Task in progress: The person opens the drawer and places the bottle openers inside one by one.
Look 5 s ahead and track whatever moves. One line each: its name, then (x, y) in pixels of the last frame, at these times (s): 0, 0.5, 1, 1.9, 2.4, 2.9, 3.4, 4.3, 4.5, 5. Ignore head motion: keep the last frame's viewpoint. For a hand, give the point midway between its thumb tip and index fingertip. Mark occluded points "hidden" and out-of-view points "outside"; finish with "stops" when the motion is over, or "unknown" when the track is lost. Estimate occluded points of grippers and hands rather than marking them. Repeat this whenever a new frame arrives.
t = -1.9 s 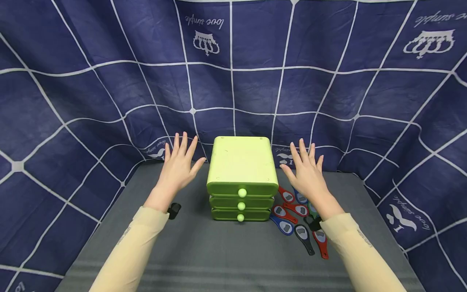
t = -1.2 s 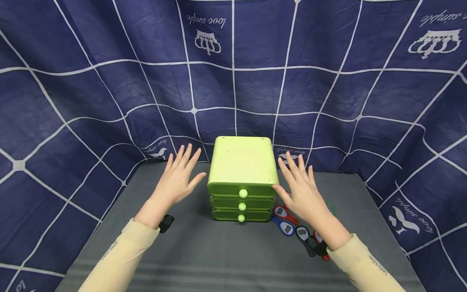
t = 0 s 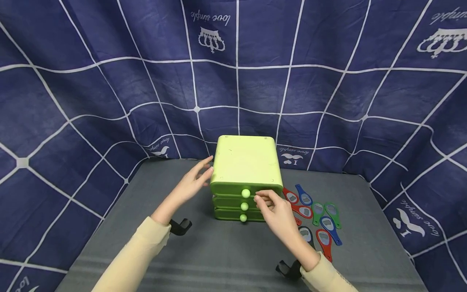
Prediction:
green plastic drawer with round knob: (246, 191) (246, 191) (246, 192) (245, 211) (246, 217) stops
right hand: (252, 198) (243, 196) (240, 196) (239, 223) (240, 234) (244, 242) (285, 234) (308, 236) stops

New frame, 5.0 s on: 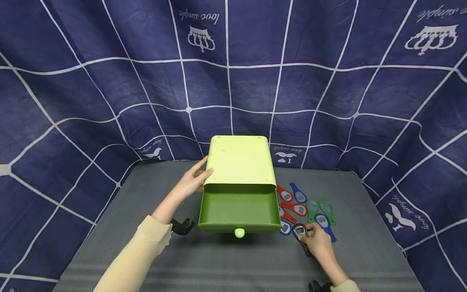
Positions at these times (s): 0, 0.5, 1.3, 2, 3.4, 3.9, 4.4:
black bottle opener: (301, 235) (306, 217) (254, 199) (239, 216) (241, 220) stops
right hand: (303, 237) (308, 215) (253, 197) (236, 216) (283, 197) (280, 214) (280, 214)

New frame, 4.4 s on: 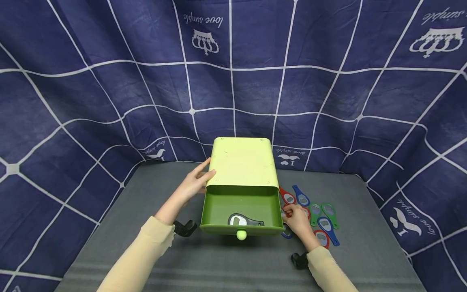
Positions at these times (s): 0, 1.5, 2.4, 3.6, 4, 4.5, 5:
red bottle opener: (287, 214) (292, 202) (263, 193) (243, 213) stops
right hand: (283, 216) (295, 204) (265, 194) (243, 211) (252, 202) (286, 194) (283, 219)

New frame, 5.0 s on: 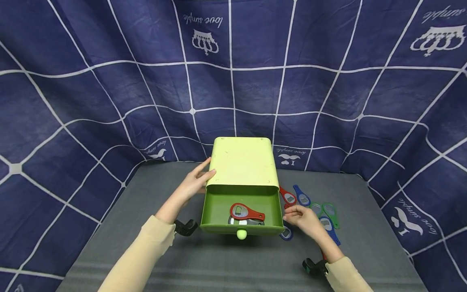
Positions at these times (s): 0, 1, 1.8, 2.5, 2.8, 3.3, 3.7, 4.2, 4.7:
blue bottle opener: (286, 233) (286, 233) (286, 237) (299, 192) (283, 189) (254, 207) (249, 215) stops
right hand: (284, 219) (282, 233) (285, 232) (299, 189) (284, 186) (254, 204) (245, 212) (246, 209) (250, 210)

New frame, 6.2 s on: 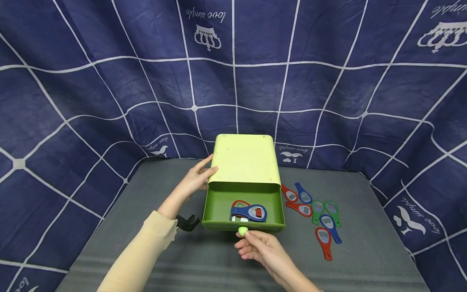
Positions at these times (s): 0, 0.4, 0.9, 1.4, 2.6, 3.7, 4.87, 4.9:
green plastic drawer with round knob: (243, 217) (243, 211) (243, 192) stops
green plastic drawer with round knob: hidden hidden (236, 204) (236, 204) (243, 203) (243, 204) (241, 225) (241, 226)
right hand: (236, 239) (235, 227) (237, 202) (238, 197) (239, 214) (238, 210) (236, 243) (235, 244)

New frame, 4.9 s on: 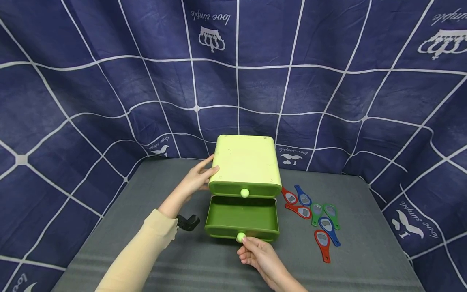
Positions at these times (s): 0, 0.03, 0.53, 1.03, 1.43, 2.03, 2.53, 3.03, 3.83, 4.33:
red bottle opener: (323, 243) (323, 243) (323, 243) (323, 243) (323, 243) (323, 243) (323, 243) (321, 241) (316, 241) (293, 217)
right hand: (236, 243) (235, 244) (236, 251) (236, 251) (241, 261) (296, 242) (328, 242) (326, 243) (317, 245) (294, 217)

